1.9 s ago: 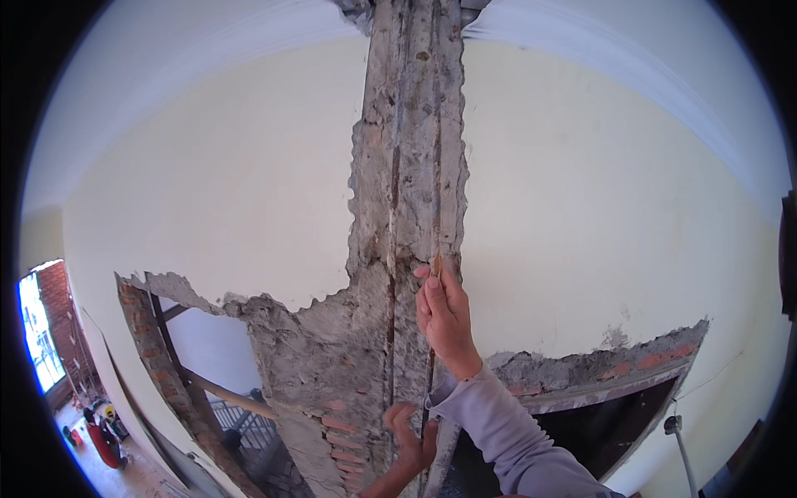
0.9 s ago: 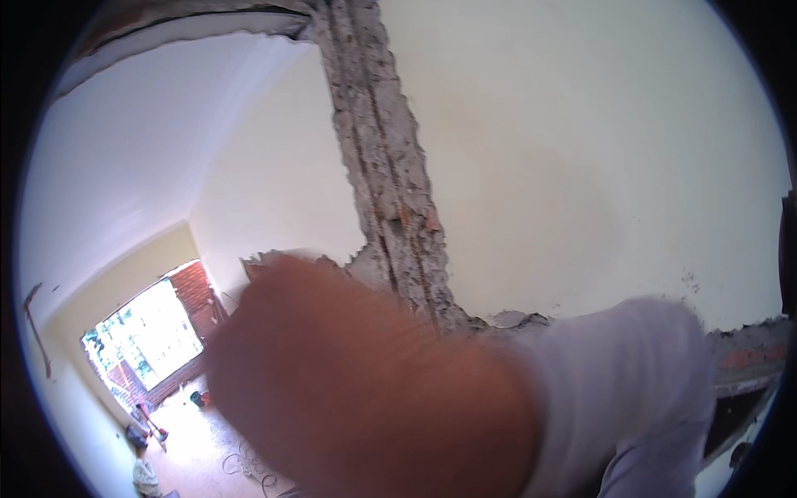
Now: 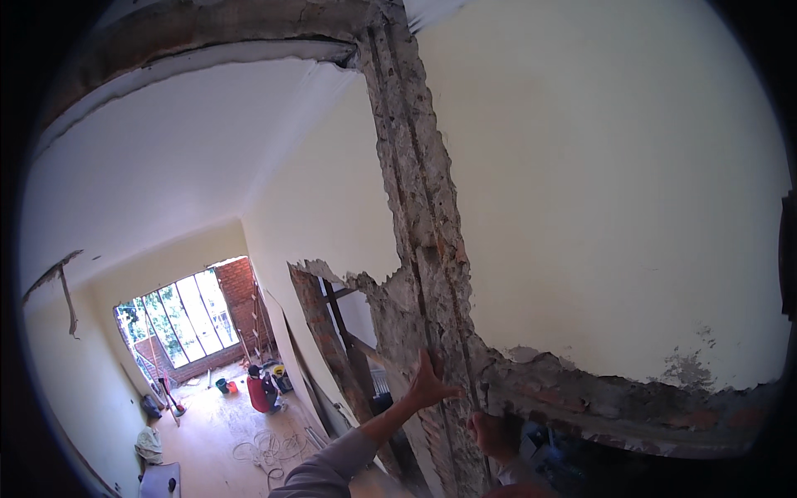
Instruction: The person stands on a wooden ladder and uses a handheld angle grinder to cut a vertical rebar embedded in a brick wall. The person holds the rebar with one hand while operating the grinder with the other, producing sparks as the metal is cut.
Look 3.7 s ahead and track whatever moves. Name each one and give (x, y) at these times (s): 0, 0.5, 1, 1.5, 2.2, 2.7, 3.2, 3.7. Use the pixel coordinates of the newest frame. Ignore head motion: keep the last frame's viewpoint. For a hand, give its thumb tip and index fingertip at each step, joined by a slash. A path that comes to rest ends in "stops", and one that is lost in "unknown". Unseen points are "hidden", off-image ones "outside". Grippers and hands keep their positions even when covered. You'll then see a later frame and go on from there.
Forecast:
left hand: (466, 391)/(433, 358) (465, 390)/(444, 348) (460, 391)/(446, 347) (464, 393)/(439, 345) (476, 404)/(458, 351) (490, 387)/(465, 350) (477, 394)/(467, 351) (474, 402)/(474, 375)
right hand: (475, 416)/(474, 426) (465, 406)/(458, 419) (452, 411)/(451, 418) (457, 423)/(466, 427) (468, 433)/(477, 440) (485, 419)/(494, 427) (471, 425)/(480, 436) (469, 433)/(478, 444)

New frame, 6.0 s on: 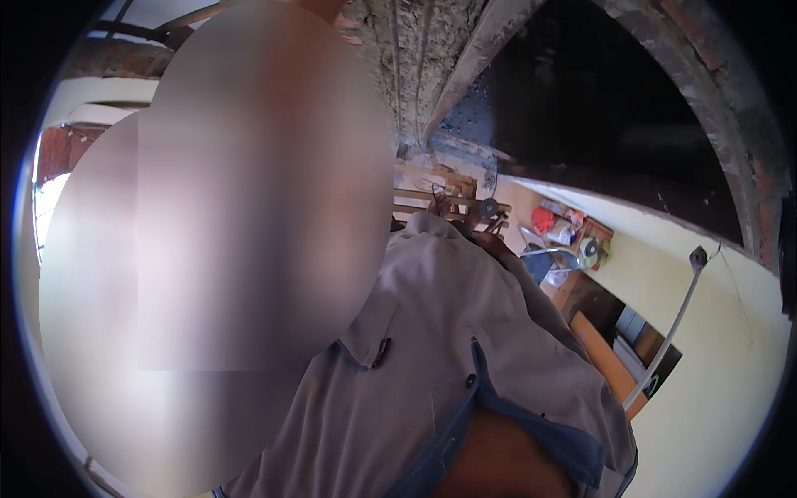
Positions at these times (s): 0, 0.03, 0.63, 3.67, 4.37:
corded angle grinder with orange disc: (483, 214) (483, 214) (483, 214) (507, 186) (571, 193)
right hand: (468, 236)/(472, 237) (466, 239)/(469, 240) (412, 258)/(421, 244) (465, 198)/(483, 195) (479, 219)/(504, 171)

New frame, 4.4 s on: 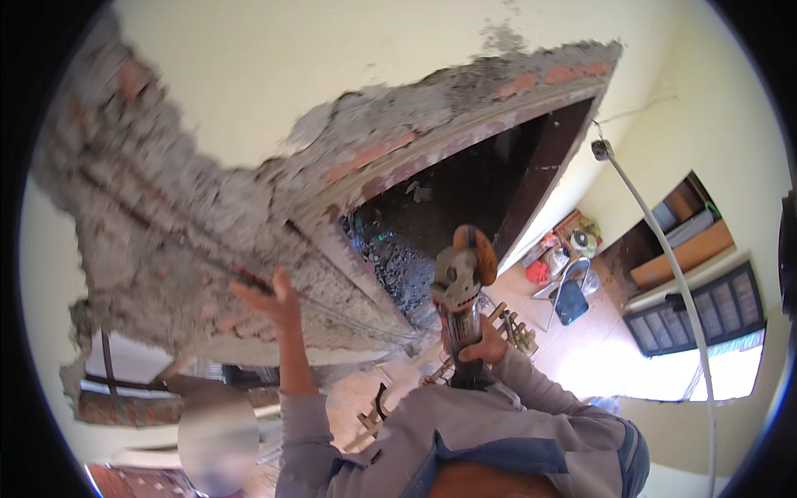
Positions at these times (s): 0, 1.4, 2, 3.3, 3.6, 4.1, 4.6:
corded angle grinder with orange disc: (461, 305) (230, 298) (68, 327) hidden hidden hidden hidden
left hand: (274, 265)/(227, 271) (288, 290)/(274, 221) (154, 366)/(127, 206) unknown
right hand: (460, 359)/(445, 320) (349, 315)/(314, 231) (246, 263)/(159, 153) unknown

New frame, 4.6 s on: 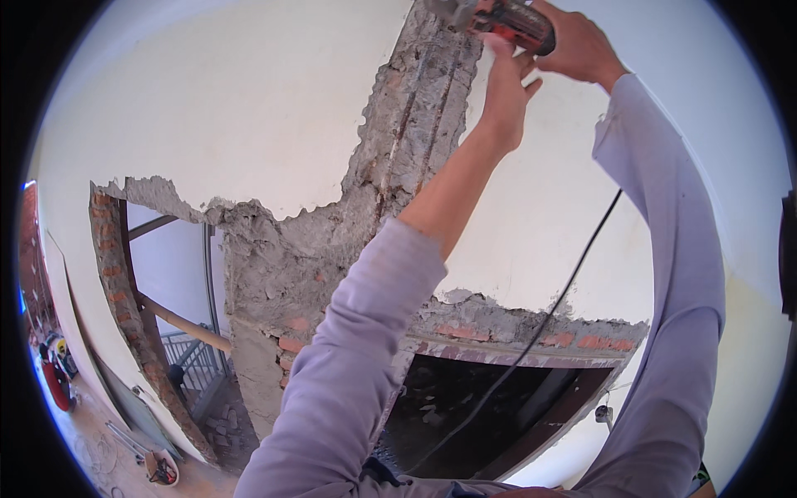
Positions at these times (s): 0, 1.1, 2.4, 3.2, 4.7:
corded angle grinder with orange disc: (496, 16) outside outside stops
left hand: (501, 46)/(519, 38) (455, 183)/(451, 158) (453, 183)/(449, 164) stops
right hand: (538, 52)/(543, 24) (555, 25)/outside stops

